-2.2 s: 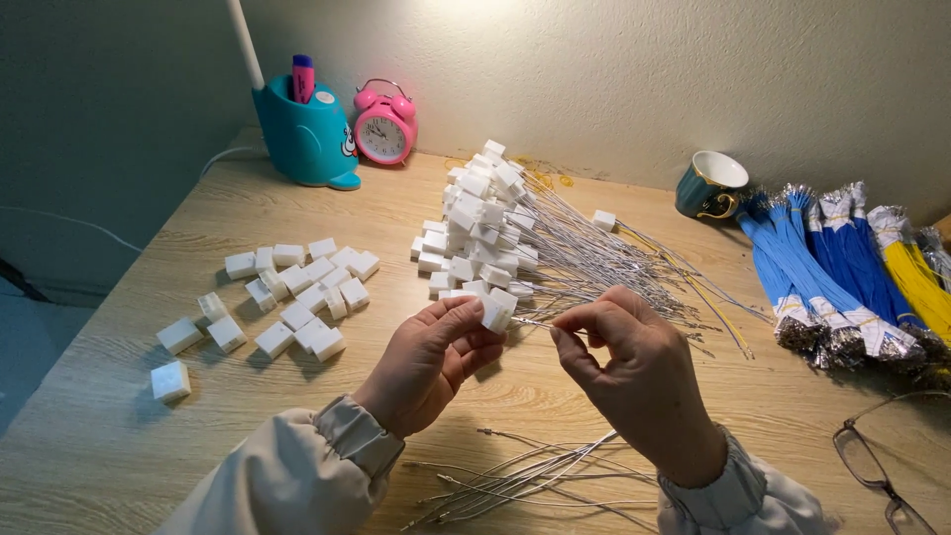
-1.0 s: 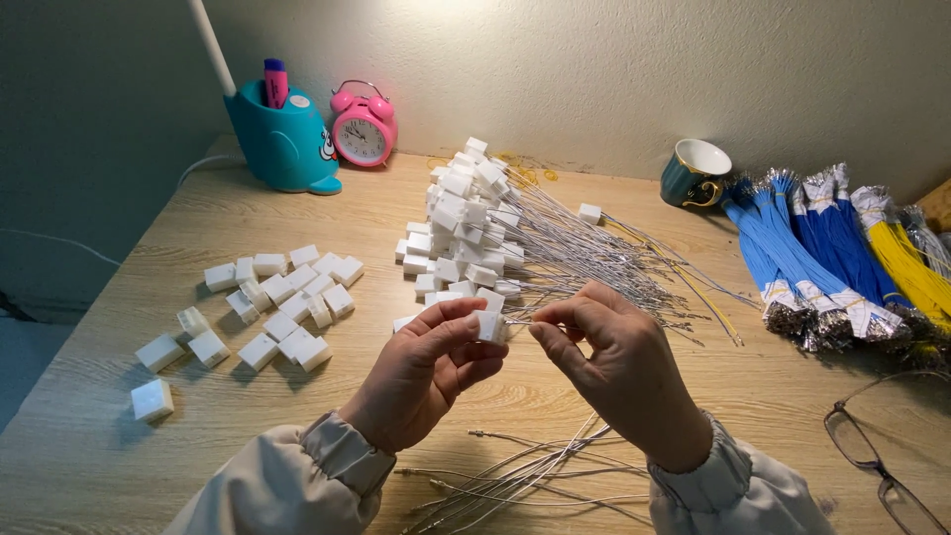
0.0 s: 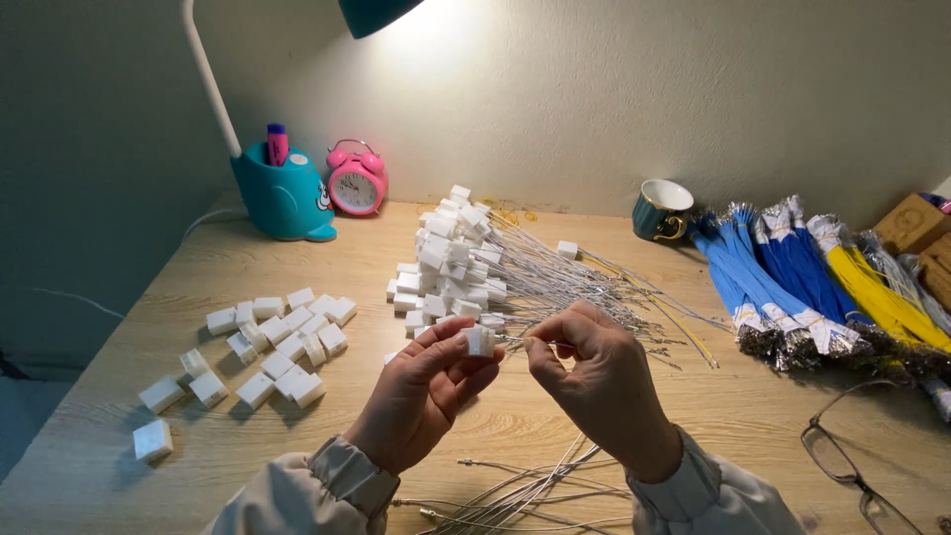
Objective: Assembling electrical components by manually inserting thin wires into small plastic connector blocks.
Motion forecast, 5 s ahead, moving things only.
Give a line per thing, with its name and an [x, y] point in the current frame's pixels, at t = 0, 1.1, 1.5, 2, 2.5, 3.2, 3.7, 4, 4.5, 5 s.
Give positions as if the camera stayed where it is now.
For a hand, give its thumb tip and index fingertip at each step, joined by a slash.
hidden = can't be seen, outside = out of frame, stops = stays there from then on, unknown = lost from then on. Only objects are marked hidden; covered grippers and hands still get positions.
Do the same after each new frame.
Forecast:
white plastic connector block: [478, 342] [498, 344] [497, 342] [490, 335] [448, 216] hidden hidden hidden hidden hidden
thin gray wire: [514, 343] [520, 344] [515, 338] [510, 337] [554, 258] hidden hidden hidden hidden hidden
thin gray wire: hidden hidden hidden hidden hidden [490, 458] [496, 406] [546, 393] [495, 356] [520, 348]
left hand: [464, 339]/[470, 324] [482, 339]/[488, 325] [481, 340]/[488, 325] [477, 330]/[482, 311] [449, 214]/[440, 197] [467, 405]/[484, 393] [464, 402]/[476, 400] [445, 387]/[448, 375] [412, 325]/[396, 280] [353, 311]/[349, 305]
right hand: [534, 345]/[536, 356] [523, 343]/[521, 348] [523, 341]/[519, 354] [509, 342]/[505, 345] [601, 289]/[598, 284] [505, 464]/[522, 456] [525, 421]/[526, 419] [618, 449]/[611, 424] [514, 374]/[500, 358] [527, 357]/[530, 358]

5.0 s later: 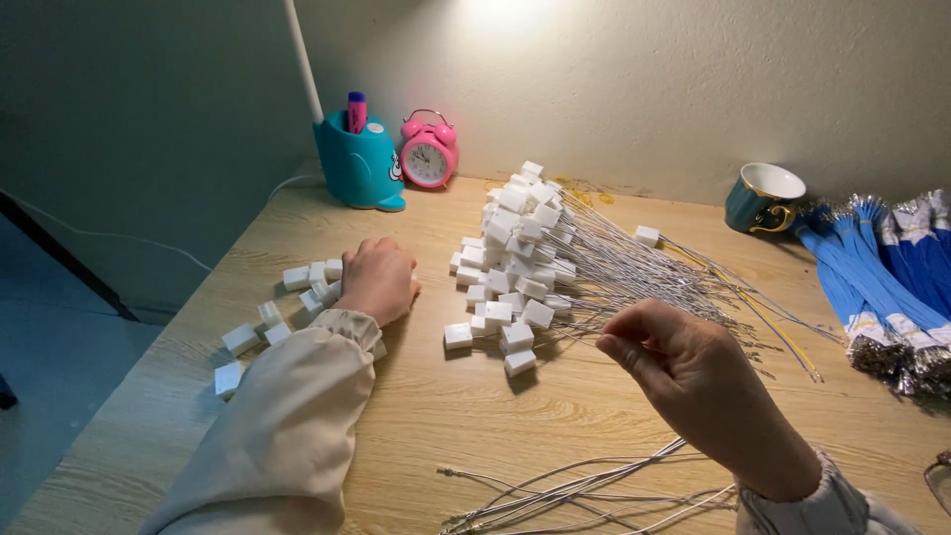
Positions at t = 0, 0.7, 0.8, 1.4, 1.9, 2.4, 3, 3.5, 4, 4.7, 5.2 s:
white plastic connector block: hidden [521, 324] [519, 317] [537, 342] [547, 349] [548, 352] [547, 353] [549, 357] stops
thin gray wire: [594, 336] [569, 329] [568, 331] [579, 331] [582, 338] [579, 341] [579, 344] [578, 347] [575, 347] stops
left hand: [415, 283]/[412, 277] [506, 305]/[520, 297] [508, 307]/[515, 297] [536, 350]/[550, 322] [534, 351]/[556, 329] [534, 351]/[554, 332] [533, 349]/[553, 331] [537, 353]/[556, 335] [537, 354]/[556, 335] [541, 352]/[558, 334] [545, 360]/[559, 341]
right hand: [602, 347]/[604, 348] [582, 333]/[578, 331] [581, 335]/[577, 332] [588, 337]/[581, 333] [596, 343]/[590, 342] [592, 344]/[586, 345] [598, 342]/[595, 351] [593, 348]/[595, 358] [585, 349]/[588, 359] [577, 344]/[576, 351] [572, 347]/[574, 353]

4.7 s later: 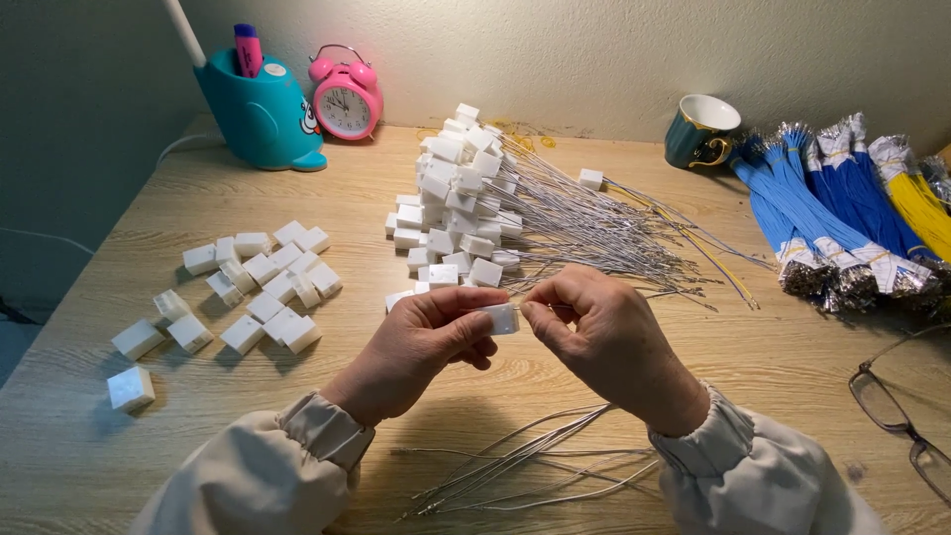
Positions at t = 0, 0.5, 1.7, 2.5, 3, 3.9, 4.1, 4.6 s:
white plastic connector block: [299, 333] [299, 333] [299, 333] [299, 333] [299, 333] [299, 333] [299, 333] [356, 321]
thin gray wire: hidden hidden [472, 452] [481, 389] [458, 370] [399, 327] [530, 258] [535, 289]
left hand: [489, 317]/[505, 295] [493, 326]/[507, 302] [446, 320]/[461, 298] [455, 387]/[466, 380] [321, 346]/[333, 335] [372, 346]/[382, 300] [298, 301]/[292, 244] [325, 337]/[331, 318]
right hand: [525, 306]/[525, 312] [521, 308]/[523, 315] [500, 442]/[512, 423] [501, 404]/[500, 385] [591, 423]/[600, 421] [442, 338]/[418, 333] [551, 279]/[535, 262] [548, 303]/[544, 292]

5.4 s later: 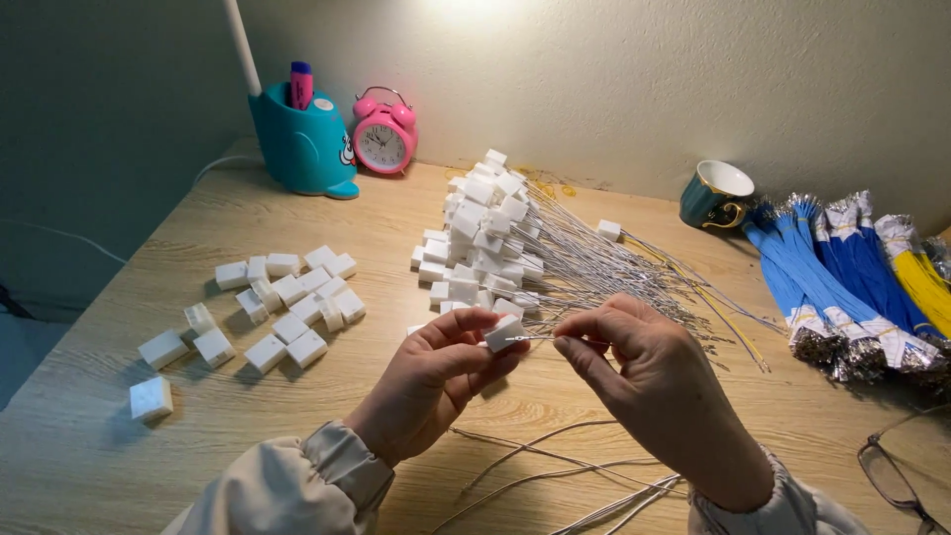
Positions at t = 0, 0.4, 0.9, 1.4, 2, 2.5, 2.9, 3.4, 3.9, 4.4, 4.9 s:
white plastic connector block: [504, 334] [501, 334] [510, 350] [510, 351] [508, 351] [505, 355] [507, 356] [509, 355] [521, 371] [511, 361] [510, 361]
left hand: [492, 357]/[494, 322] [490, 341]/[502, 315] [499, 359]/[504, 327] [496, 358]/[508, 326] [490, 355]/[503, 328] [484, 355]/[500, 326] [491, 356]/[503, 329] [497, 362]/[514, 335] [509, 375]/[527, 350] [499, 367]/[514, 337] [498, 363]/[512, 339]
right hand: [562, 344]/[558, 345] [577, 337]/[574, 337] [577, 338]/[573, 348] [573, 339]/[576, 350] [570, 342]/[569, 354] [567, 345]/[566, 353] [561, 349]/[563, 357] [550, 354]/[552, 362] [542, 357]/[546, 361] [544, 359]/[546, 371] [542, 362]/[540, 370]

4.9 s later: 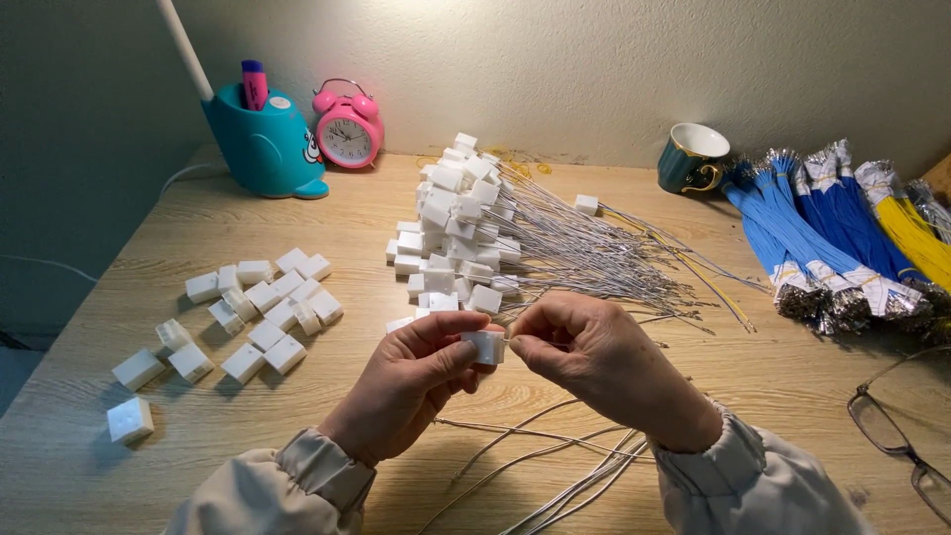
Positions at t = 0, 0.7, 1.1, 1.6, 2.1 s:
white plastic connector block: [484, 346] [487, 351] [422, 282] hidden hidden
thin gray wire: [508, 337] [508, 339] [560, 270] hidden hidden
thin gray wire: [562, 438] [562, 438] [562, 438] [562, 438] [467, 423]
left hand: [471, 349]/[485, 324] [478, 352]/[491, 329] [419, 288]/[432, 264] [457, 264]/[449, 235] [441, 427]/[452, 396]
right hand: [514, 344]/[513, 353] [507, 345]/[510, 353] [637, 272]/[631, 273] [531, 369]/[536, 359] [497, 423]/[512, 419]

